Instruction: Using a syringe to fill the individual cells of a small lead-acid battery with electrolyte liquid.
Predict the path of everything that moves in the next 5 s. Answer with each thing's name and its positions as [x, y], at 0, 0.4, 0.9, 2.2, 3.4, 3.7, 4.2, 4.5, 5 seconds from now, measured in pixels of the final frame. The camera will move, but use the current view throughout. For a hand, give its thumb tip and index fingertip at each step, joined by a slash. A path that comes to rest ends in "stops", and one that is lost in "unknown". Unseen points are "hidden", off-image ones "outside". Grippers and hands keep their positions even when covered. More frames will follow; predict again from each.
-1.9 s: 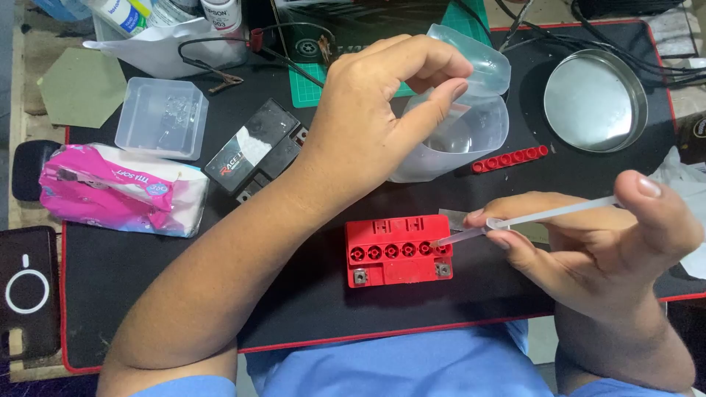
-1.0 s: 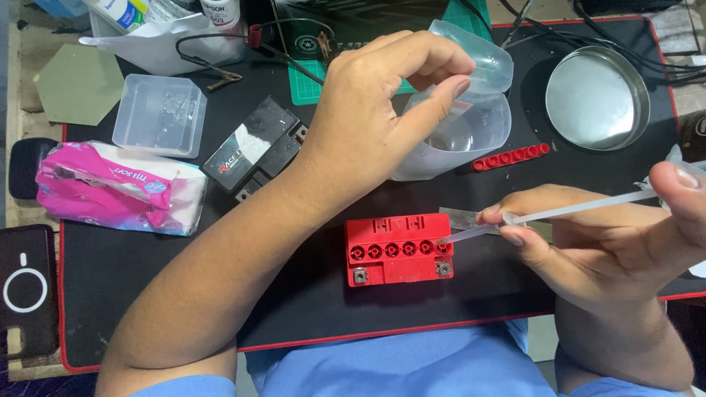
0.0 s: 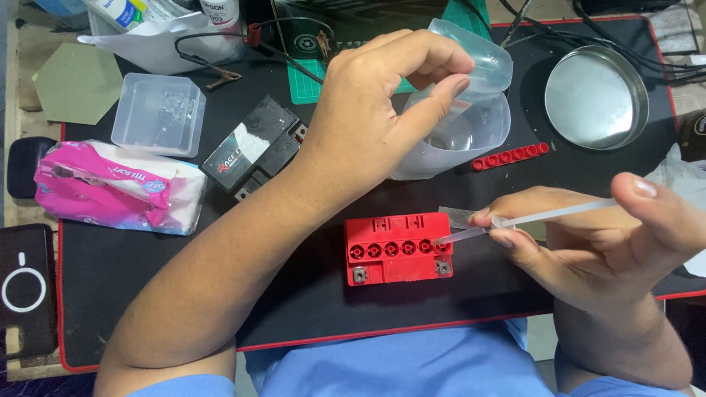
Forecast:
thin clear plastic syringe: [505, 223] [492, 222] [482, 227] [470, 251] [467, 239] [462, 238] [465, 243] [460, 245] [457, 238]
left hand: [462, 81]/[468, 77] [460, 81]/[464, 76] [426, 215]/[435, 188] [381, 233]/[368, 241] stops
right hand: [493, 227]/[621, 196] [488, 241]/[597, 183] [475, 235]/[514, 183] [454, 252]/[505, 242] [461, 249]/[493, 230] [457, 253]/[481, 233] [475, 258]/[469, 241] [465, 253]/[462, 244] [456, 251]/[467, 233]

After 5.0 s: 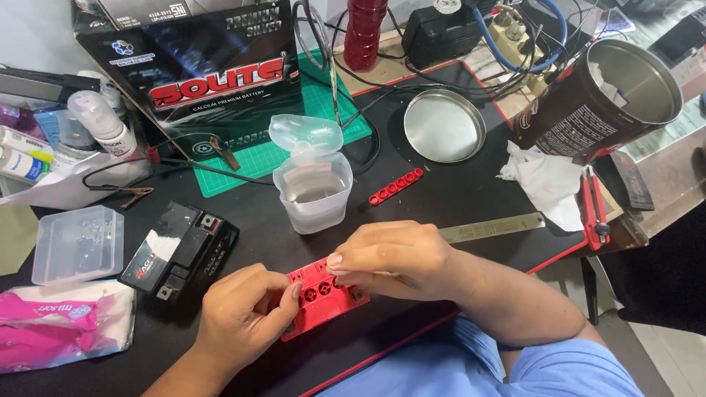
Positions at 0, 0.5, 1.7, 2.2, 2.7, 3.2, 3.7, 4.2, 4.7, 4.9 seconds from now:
thin clear plastic syringe: [333, 270] [337, 264] [298, 145] [294, 150] [293, 150] [291, 144] [291, 143] [299, 139] stops
left hand: [296, 285]/[289, 297] [274, 279]/[268, 293] [292, 150]/[279, 119] [300, 159]/[293, 121] [295, 156]/[294, 132] [300, 154]/[293, 136] stops
right hand: [341, 281]/[334, 264] [344, 272]/[339, 256] [302, 145]/[292, 135] [301, 148]/[292, 145] [294, 146]/[290, 141] [285, 135]/[292, 137] [282, 127]/[287, 128] [281, 104]/[295, 103] stops

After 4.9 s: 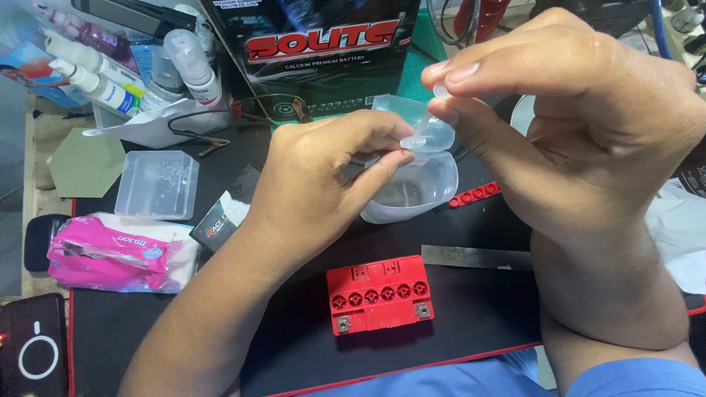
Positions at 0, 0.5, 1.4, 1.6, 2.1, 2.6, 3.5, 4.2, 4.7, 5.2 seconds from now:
thin clear plastic syringe: [414, 139] [414, 142] [415, 145] [415, 145] [415, 146] [416, 147] [419, 147] [491, 206] [442, 310] [406, 318]
left hand: [408, 154]/[406, 134] [408, 160]/[410, 139] [409, 163]/[410, 139] [409, 163]/[410, 139] [409, 163]/[410, 139] [410, 164]/[410, 141] [414, 165]/[414, 142] [449, 221]/[462, 211] [427, 329]/[429, 325] [391, 314]/[391, 308]
right hand: [406, 97]/[431, 102] [409, 90]/[434, 93] [417, 89]/[449, 88] [421, 87]/[453, 86] [425, 89]/[463, 89] [436, 89]/[477, 89] [439, 92]/[489, 88] [495, 204]/[585, 180] [506, 262]/[551, 252] [447, 315]/[427, 299]

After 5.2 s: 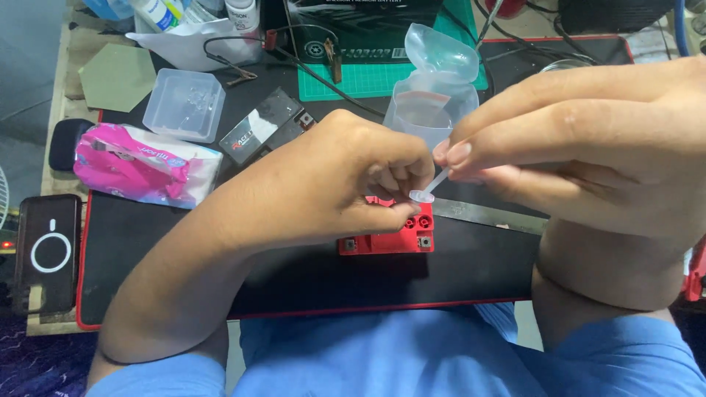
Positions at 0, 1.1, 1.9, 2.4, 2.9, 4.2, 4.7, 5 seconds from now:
thin clear plastic syringe: [425, 194] [415, 203] [414, 204] [412, 206] [411, 208] [409, 208] [462, 133] [478, 128]
left hand: [407, 207]/[409, 197] [396, 215]/[398, 207] [392, 211]/[399, 204] [395, 215]/[402, 209] [394, 212]/[409, 210] [412, 214]/[403, 209] [463, 120]/[456, 118] [461, 125]/[483, 99]
right hand: [467, 176]/[453, 156] [448, 188]/[439, 179] [446, 211]/[445, 199] [448, 207]/[452, 205] [450, 210]/[445, 206] [445, 219]/[459, 210] [453, 173]/[448, 166] [450, 137]/[457, 137]

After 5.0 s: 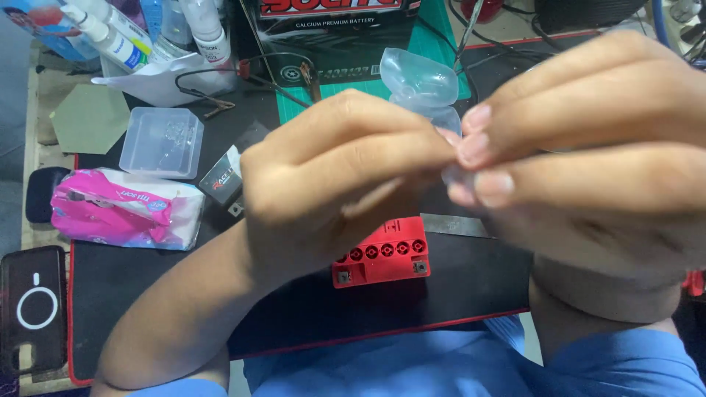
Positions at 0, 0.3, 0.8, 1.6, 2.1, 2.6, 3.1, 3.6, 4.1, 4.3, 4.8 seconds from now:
thin clear plastic syringe: [455, 175] [429, 108] [413, 93] [410, 88] [414, 83] stops
left hand: [434, 179]/[455, 151] [424, 115]/[430, 98] [409, 105]/[411, 94] [408, 106]/[407, 95] stops
right hand: [427, 181]/[434, 180] [422, 101]/[442, 114] [413, 86]/[431, 98] [411, 67]/[418, 80] [425, 35]/[432, 59] [422, 33]/[434, 50] [431, 34]/[454, 42] [431, 32]/[465, 37] stops

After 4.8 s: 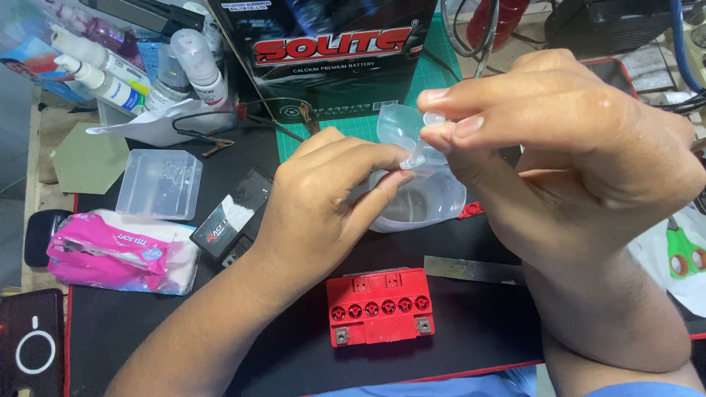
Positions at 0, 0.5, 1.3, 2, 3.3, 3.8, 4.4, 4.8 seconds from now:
thin clear plastic syringe: [413, 160] [412, 160] [413, 161] [465, 254] [367, 317] [360, 320] [366, 319] [365, 332]
left hand: [408, 175]/[407, 167] [408, 175]/[407, 167] [407, 175]/[406, 169] [436, 239]/[443, 238] [358, 331]/[358, 318] [354, 321]/[355, 318] [362, 325]/[361, 309] [367, 324]/[365, 312]
right hand: [429, 116]/[466, 129] [431, 119]/[463, 132] [432, 119]/[460, 139] [529, 312]/[636, 367] [371, 339]/[378, 320] [369, 343]/[370, 310] [393, 341]/[389, 312] [398, 348]/[384, 335]

